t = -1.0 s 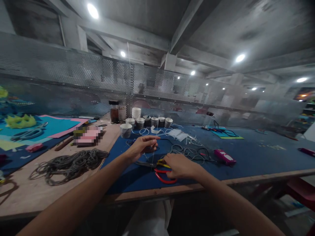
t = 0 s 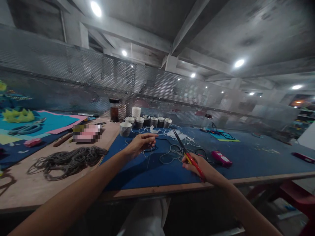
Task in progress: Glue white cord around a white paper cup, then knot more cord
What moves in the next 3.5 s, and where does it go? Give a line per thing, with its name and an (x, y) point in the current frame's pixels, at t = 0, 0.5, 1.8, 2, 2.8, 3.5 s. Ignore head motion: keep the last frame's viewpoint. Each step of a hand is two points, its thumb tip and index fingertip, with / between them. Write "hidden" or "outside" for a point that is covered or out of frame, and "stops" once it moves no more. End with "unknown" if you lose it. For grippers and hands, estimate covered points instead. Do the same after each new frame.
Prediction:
red and yellow handled scissors: (188, 156) (175, 157) (174, 157) (174, 157) (171, 159) (173, 160)
gray cord with thin wire: (155, 138) (155, 138) (157, 143) (157, 144) (157, 147) (159, 147)
left hand: (155, 139)/(157, 136) (155, 138)/(156, 137) (158, 143)/(159, 143) (158, 144)/(159, 143) (159, 146)/(158, 147) (161, 147)/(161, 148)
right hand: (185, 166)/(185, 163) (174, 165)/(173, 161) (171, 164)/(173, 163) (172, 164)/(174, 164) (170, 166)/(175, 167) (173, 169)/(178, 174)

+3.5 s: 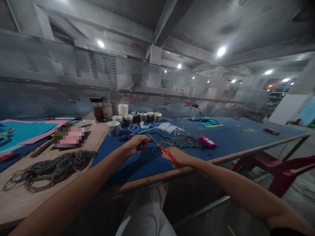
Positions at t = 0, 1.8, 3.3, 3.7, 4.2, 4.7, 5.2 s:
red and yellow handled scissors: (165, 151) (168, 149) (157, 159) stops
gray cord with thin wire: (150, 140) hidden (146, 134) stops
right hand: (164, 158)/(170, 161) (164, 154)/(168, 156) (162, 141)/(166, 142) (162, 138)/(163, 137) (176, 125)/(177, 124) (166, 137)/(166, 135) (168, 134)/(168, 133)

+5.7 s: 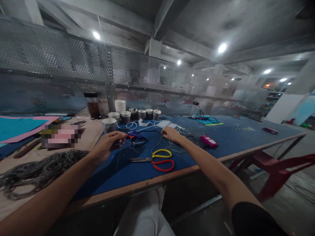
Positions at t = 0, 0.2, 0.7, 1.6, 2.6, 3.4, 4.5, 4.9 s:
gray cord with thin wire: (145, 130) (144, 131) (152, 125) (157, 122) (140, 142) (140, 162) (115, 181) (115, 180)
left hand: (127, 135)/(126, 135) (127, 134)/(126, 135) (147, 126)/(147, 127) (141, 98)/(142, 99) (133, 125)/(136, 125) (107, 166)/(109, 165) (97, 178)/(101, 177) (94, 178)/(98, 177)
right hand: (162, 136)/(161, 133) (161, 133)/(161, 131) (155, 119)/(154, 120) (177, 126)/(174, 131) (157, 147)/(151, 147) (181, 151)/(181, 153) (165, 164)/(162, 158) (167, 162)/(164, 155)

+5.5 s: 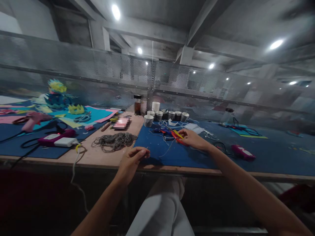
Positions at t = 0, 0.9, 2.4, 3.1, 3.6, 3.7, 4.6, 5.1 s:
red and yellow handled scissors: (175, 134) (144, 138) (152, 141) stops
gray cord with thin wire: (157, 157) (144, 156) (172, 173) (176, 176) stops
left hand: (146, 151)/(147, 152) (139, 156)/(140, 156) (164, 166)/(164, 165) (167, 168)/(167, 167) (173, 174)/(174, 175) (173, 174)/(174, 175) (176, 180)/(172, 172) (177, 180)/(173, 175)
right hand: (177, 140)/(177, 135) (145, 137)/(146, 136) (176, 175)/(174, 180) (185, 183)/(181, 181) (177, 177)/(172, 174) (177, 177)/(175, 178) (179, 172)/(177, 171) (180, 173)/(178, 175)

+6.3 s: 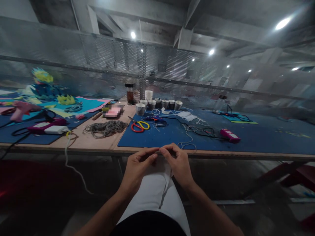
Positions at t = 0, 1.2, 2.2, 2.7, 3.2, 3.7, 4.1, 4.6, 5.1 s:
left hand: (157, 156)/(158, 149) (159, 156)/(160, 151) (157, 154)/(159, 152) (155, 155)/(159, 150) (155, 159)/(159, 156) stops
right hand: (163, 149)/(161, 152) (164, 152)/(162, 151) (162, 152)/(161, 153) (163, 154)/(161, 154) (162, 153)/(161, 155) (162, 153)/(160, 154) (162, 154)/(160, 154) (162, 154)/(160, 154) (161, 157)/(159, 157)

